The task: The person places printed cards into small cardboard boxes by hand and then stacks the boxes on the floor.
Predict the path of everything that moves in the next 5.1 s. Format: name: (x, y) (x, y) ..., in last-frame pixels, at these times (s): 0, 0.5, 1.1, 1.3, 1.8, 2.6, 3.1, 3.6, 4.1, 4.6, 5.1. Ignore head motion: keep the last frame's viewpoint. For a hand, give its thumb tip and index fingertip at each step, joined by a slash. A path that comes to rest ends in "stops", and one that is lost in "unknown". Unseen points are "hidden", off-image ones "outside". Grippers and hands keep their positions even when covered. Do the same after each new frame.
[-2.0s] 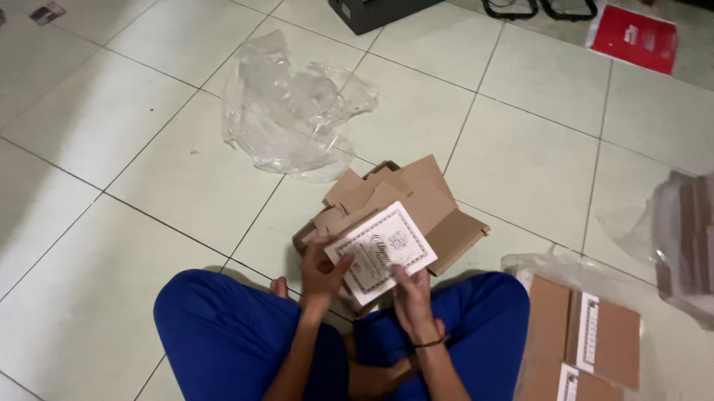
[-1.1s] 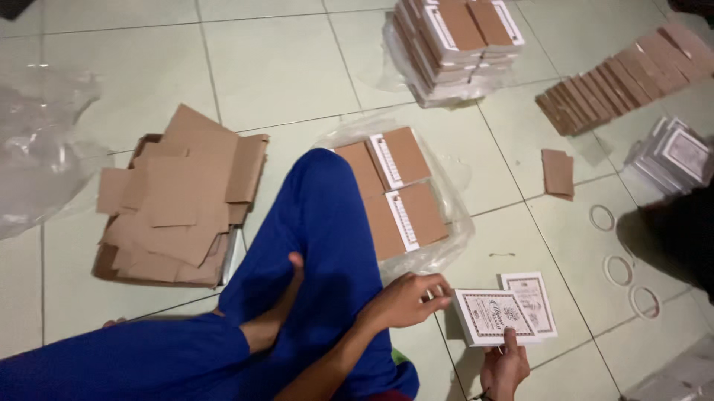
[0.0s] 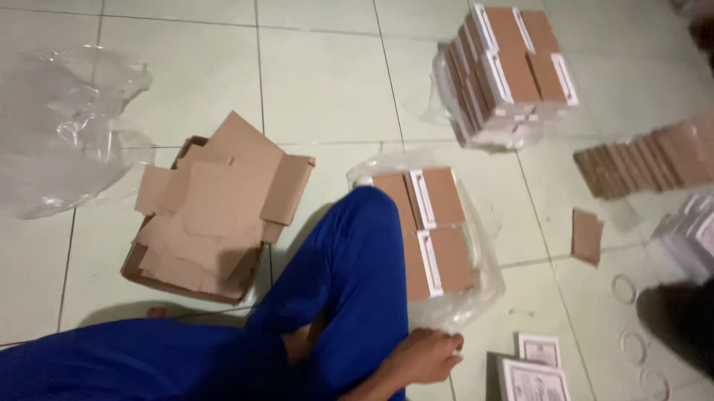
white printed booklet with ornate border: (432, 197) (432, 197) (440, 199) (434, 202) (243, 208) (222, 214) (190, 234) (213, 238) (197, 246) (207, 246) (199, 246)
brown cardboard cover piece: (443, 196) (443, 196) (445, 194) (441, 200) (247, 216) (203, 214) (201, 217) (242, 216) (247, 225) (253, 238) (250, 236)
left hand: (460, 365)/(455, 357) (429, 298)/(430, 301) (243, 232)/(245, 234) (264, 231)/(268, 228) (275, 259)/(227, 238) (220, 235)/(173, 220) (184, 242)/(199, 251) (198, 241)/(209, 249) (178, 235)/(160, 232) (185, 235)/(165, 231) (177, 237)/(161, 230)

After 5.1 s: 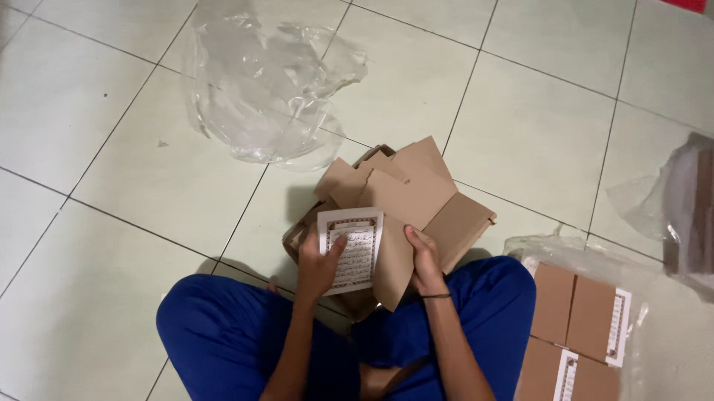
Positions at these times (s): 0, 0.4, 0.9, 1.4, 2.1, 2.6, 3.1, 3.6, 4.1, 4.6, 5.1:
white printed booklet with ornate border: (350, 250) (346, 244) (341, 245) (335, 241) (334, 239) (331, 237) (328, 236) (327, 236) (326, 238) (328, 237) (318, 242)
brown cardboard cover piece: (394, 261) (395, 248) (399, 246) (396, 233) (395, 231) (392, 219) (387, 216) (385, 214) (391, 214) (404, 209) (407, 194)
left hand: (344, 241)/(330, 223) (337, 239)/(327, 228) (333, 237)/(329, 229) (327, 235)/(318, 225) (326, 234)/(319, 227) (321, 235)/(312, 226) (317, 233)/(310, 227) (315, 232)/(308, 228) (313, 231)/(309, 228) (315, 235)/(310, 224) (305, 250)/(297, 237)
right hand: (406, 232)/(398, 233) (405, 237)/(394, 247) (405, 233)/(395, 246) (396, 242)/(392, 252) (390, 241)/(387, 252) (402, 235)/(392, 232) (378, 252)/(388, 255) (383, 247)/(384, 263) (386, 244)/(385, 260) (398, 241)/(397, 246) (418, 231)/(400, 267)

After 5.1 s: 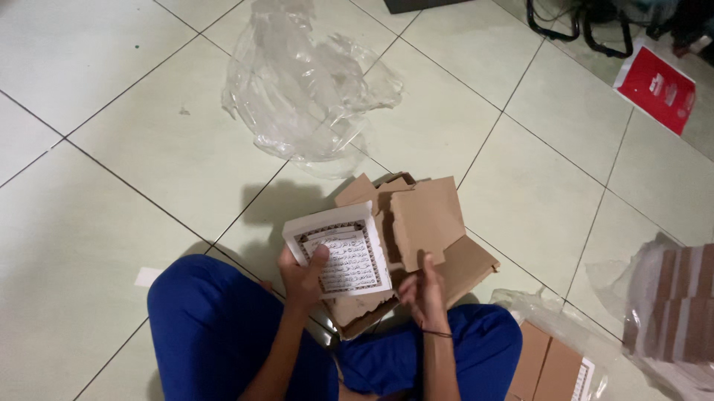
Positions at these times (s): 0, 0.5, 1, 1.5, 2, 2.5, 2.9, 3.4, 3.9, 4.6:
white printed booklet with ornate border: (340, 251) (387, 294) (374, 267) (375, 254) (383, 259) (372, 263) (370, 266) (366, 276) stops
brown cardboard cover piece: (424, 225) (434, 214) stops
brown cardboard cover piece: hidden (402, 284) (388, 268) (385, 253) (408, 280) (411, 281) (412, 283) (409, 294) stops
left hand: (328, 255)/(320, 240) (392, 320)/(394, 298) (370, 254)/(367, 266) (371, 255)/(362, 263) (383, 265)/(370, 266) (372, 255)/(361, 249) (372, 256)/(354, 249) (377, 265)/(360, 244) (371, 257)/(360, 250) (369, 257)/(359, 251)
right hand: (431, 263)/(405, 294) (431, 278)/(401, 275) (393, 306)/(391, 282) (372, 287)/(395, 262) (415, 268)/(408, 283) (424, 270)/(427, 293) (425, 268)/(416, 277) stops

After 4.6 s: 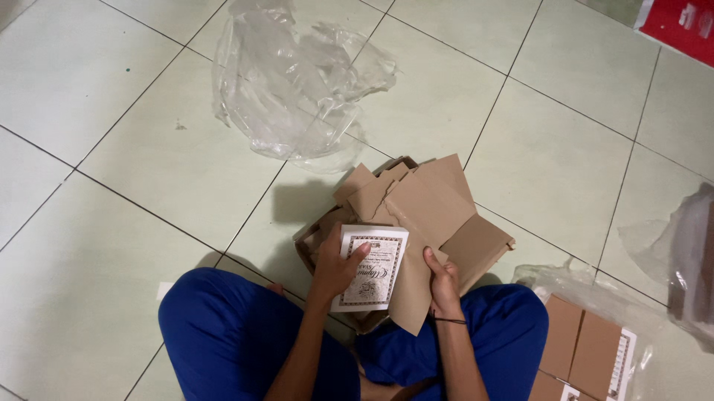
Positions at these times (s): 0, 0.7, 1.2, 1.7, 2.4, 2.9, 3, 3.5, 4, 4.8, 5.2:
white printed booklet with ornate border: (370, 267) (364, 257) (362, 257) (357, 252) (352, 248) (353, 248) (353, 247) (347, 243) (348, 243) (347, 242) (343, 240)
brown cardboard cover piece: (416, 284) (415, 264) (414, 258) (414, 252) (413, 241) (417, 242) (416, 242) (413, 231) (415, 230) (420, 231) (422, 228)
left hand: (368, 250)/(359, 245) (363, 244)/(336, 229) (360, 242)/(332, 226) (353, 240)/(331, 226) (347, 235)/(314, 227) (345, 238)/(319, 226) (344, 237)/(320, 225) (341, 234)/(309, 229) (342, 234)/(316, 228) (339, 237)/(322, 233) (335, 234)/(321, 235)
right hand: (426, 252)/(420, 260) (415, 255)/(412, 260) (417, 253)/(410, 263) (414, 253)/(410, 260) (414, 256)/(408, 264) (415, 250)/(408, 256) (416, 253)/(409, 259) (411, 256)/(410, 273) (410, 253)/(404, 260) (412, 253)/(407, 256) (413, 251)/(409, 253)

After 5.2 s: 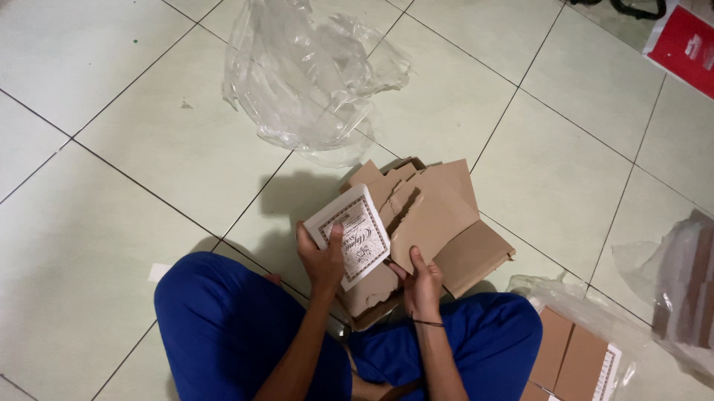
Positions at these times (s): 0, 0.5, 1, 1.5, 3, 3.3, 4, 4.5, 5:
white printed booklet with ornate border: (349, 236) (347, 235) (333, 228) (332, 221) (374, 222) (390, 234) (400, 259) (374, 245) (421, 265)
brown cardboard cover piece: (426, 231) (431, 228) (436, 229) (448, 230) (479, 255) stops
left hand: (342, 229)/(327, 230) (338, 228)/(322, 227) (320, 220)/(298, 221) (319, 223)/(309, 235) (348, 229)/(325, 227) (365, 233)/(341, 211) (384, 258)/(375, 247) (353, 225)/(355, 240) (386, 249)/(390, 240)
right hand: (415, 253)/(411, 254) (415, 257)/(412, 260) (422, 253)/(434, 266) (453, 255)/(488, 254) (394, 263)/(390, 255) (421, 267)/(420, 251) (424, 262)/(423, 248) (377, 266)/(380, 263) (428, 290)/(429, 286)

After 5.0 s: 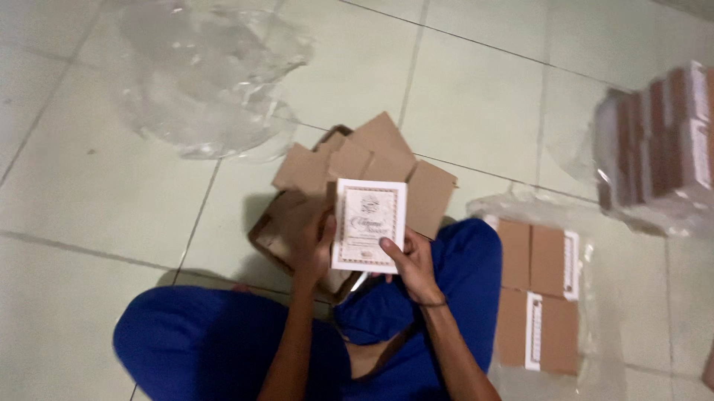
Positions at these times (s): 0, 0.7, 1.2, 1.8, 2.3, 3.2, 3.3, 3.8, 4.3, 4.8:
white printed booklet with ornate border: (369, 225) outside outside outside outside hidden hidden hidden hidden hidden
booklet with brown cardboard covers: (512, 326) (512, 326) (512, 326) (512, 326) (516, 323) (500, 289) (458, 277) (302, 234) (336, 235) (320, 245)
left hand: (331, 222)/(336, 212) outside outside (496, 315)/(504, 307) (454, 301)/(458, 302) (458, 313)/(462, 280) (421, 304)/(426, 279) (291, 243)/(288, 237) (327, 240)/(325, 229) (319, 237)/(286, 220)
right hand: (380, 245)/(382, 241) outside outside (510, 361)/(532, 367) (515, 358)/(512, 363) (540, 338)/(558, 329) (484, 327)/(499, 301) (318, 261)/(326, 215) (356, 228)/(367, 238) (371, 225)/(365, 232)

